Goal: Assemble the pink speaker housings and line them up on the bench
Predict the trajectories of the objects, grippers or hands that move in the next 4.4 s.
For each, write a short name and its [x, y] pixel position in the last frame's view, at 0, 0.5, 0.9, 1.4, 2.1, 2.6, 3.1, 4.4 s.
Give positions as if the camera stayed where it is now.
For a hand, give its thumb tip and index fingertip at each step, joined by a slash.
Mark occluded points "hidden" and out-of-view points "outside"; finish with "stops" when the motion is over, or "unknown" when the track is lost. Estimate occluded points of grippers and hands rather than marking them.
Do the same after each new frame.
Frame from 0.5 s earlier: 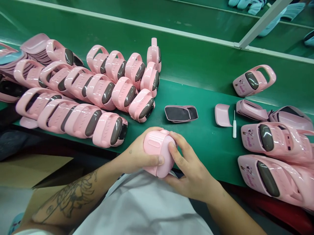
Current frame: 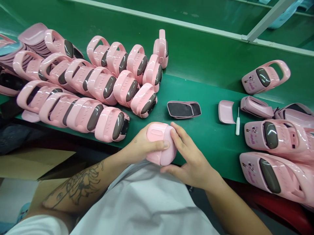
pink speaker housing with handle and front cover: [161, 143] [161, 143] [161, 145] [157, 143] [152, 158] [159, 147] [162, 149] [165, 149]
left hand: [171, 144]/[169, 127] [171, 141]/[171, 128] [174, 158]/[166, 124] [159, 157]/[160, 120] [152, 194]/[163, 138] [156, 164]/[163, 132] [169, 166]/[166, 135] [162, 166]/[164, 130]
right hand: [160, 174]/[172, 130] [158, 170]/[172, 129] [156, 172]/[170, 149] [173, 157]/[183, 118] [159, 177]/[169, 147] [160, 163]/[172, 143] [161, 170]/[178, 153] [162, 162]/[184, 162]

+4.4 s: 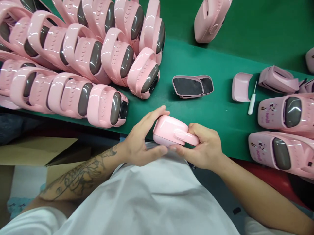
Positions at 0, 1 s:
left hand: [170, 150]/[170, 110] [157, 130]/[180, 124]
right hand: [169, 146]/[193, 145] [166, 145]/[172, 120]

